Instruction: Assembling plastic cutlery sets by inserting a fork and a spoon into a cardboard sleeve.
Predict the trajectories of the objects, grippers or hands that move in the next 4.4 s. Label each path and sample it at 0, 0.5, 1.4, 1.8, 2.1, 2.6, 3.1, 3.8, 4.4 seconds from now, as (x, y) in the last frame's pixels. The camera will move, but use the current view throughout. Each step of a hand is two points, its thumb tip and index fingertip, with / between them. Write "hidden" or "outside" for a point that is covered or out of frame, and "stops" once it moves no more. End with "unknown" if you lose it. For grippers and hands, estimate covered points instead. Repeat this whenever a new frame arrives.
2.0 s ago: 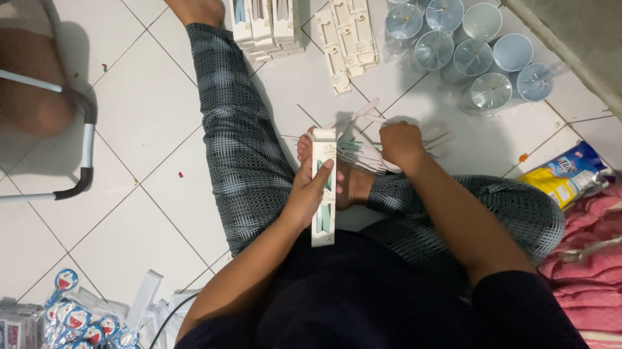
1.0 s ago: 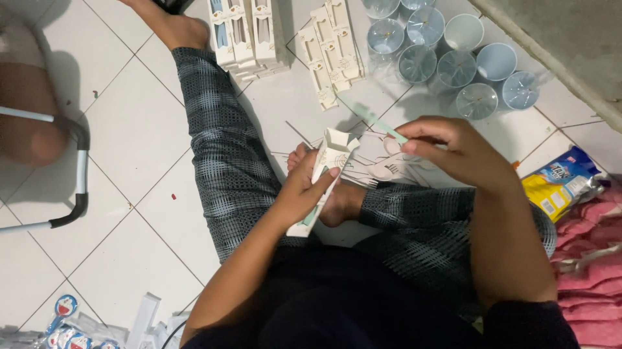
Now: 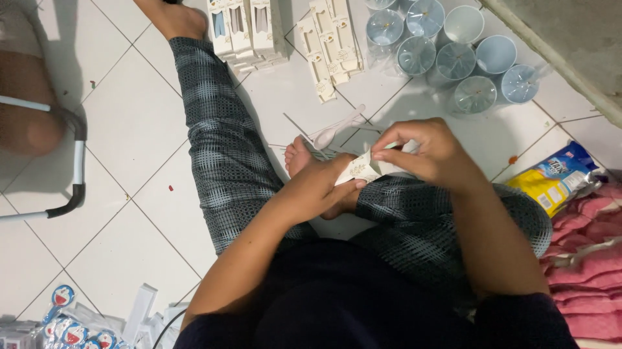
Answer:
cream cardboard sleeve with windows: (356, 172) (346, 164) (295, 152) (272, 160) (253, 165) (254, 171) (301, 180) (341, 169) (354, 180)
mint green plastic fork: (377, 132) (367, 145) hidden hidden hidden hidden hidden hidden hidden
mint green plastic fork: hidden hidden (330, 156) (330, 156) (330, 156) (345, 159) (436, 119) (462, 150) (397, 164)
left hand: (360, 182)/(357, 165) (350, 174)/(344, 155) (308, 142)/(306, 131) (281, 139)/(286, 135) (262, 142)/(269, 138) (263, 149)/(269, 141) (316, 164)/(323, 154) (353, 189)/(353, 163) (365, 202)/(361, 174)
right hand: (377, 153)/(372, 149) (375, 141)/(369, 137) (368, 126)/(365, 108) (335, 157)/(335, 156) (341, 165)/(344, 160) (361, 161)/(363, 158) (484, 100)/(494, 85) (533, 136)/(558, 117) (434, 148)/(460, 137)

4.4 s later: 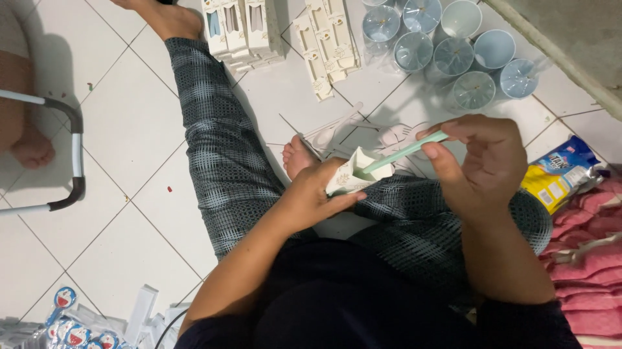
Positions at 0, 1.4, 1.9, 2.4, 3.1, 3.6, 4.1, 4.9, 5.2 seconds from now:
cream cardboard sleeve with windows: (350, 176) (345, 201) (340, 201) stops
mint green plastic fork: (391, 159) (364, 162) (355, 162) hidden hidden hidden hidden hidden hidden
left hand: (361, 199)/(357, 171) (368, 200)/(362, 183) (366, 194)/(358, 179) (365, 194)/(358, 179) (364, 194)/(354, 171) (344, 167)/(333, 141) (338, 171)/(330, 155) (346, 173)/(329, 153) (346, 174)/(331, 151)
right hand: (429, 142)/(455, 131) (372, 143)/(369, 133) (356, 152)/(356, 149) (351, 160)/(356, 166) (362, 167)/(357, 170) (361, 166)/(352, 162) (355, 153)/(343, 126) (345, 157)/(343, 149) (346, 156)/(344, 149)

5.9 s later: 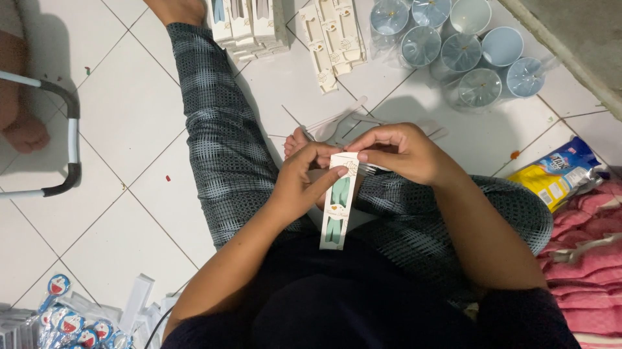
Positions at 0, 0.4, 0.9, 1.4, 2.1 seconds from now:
cream cardboard sleeve with windows: (338, 201) (337, 205) (334, 209) (323, 198) (283, 158)
left hand: (346, 171)/(340, 151) (343, 170)/(342, 159) (332, 169)/(335, 168) (325, 169)/(313, 148) (258, 130)/(249, 122)
right hand: (356, 157)/(347, 151) (355, 167)/(345, 160) (343, 170)/(337, 166) (320, 192)/(319, 138) (307, 186)/(307, 167)

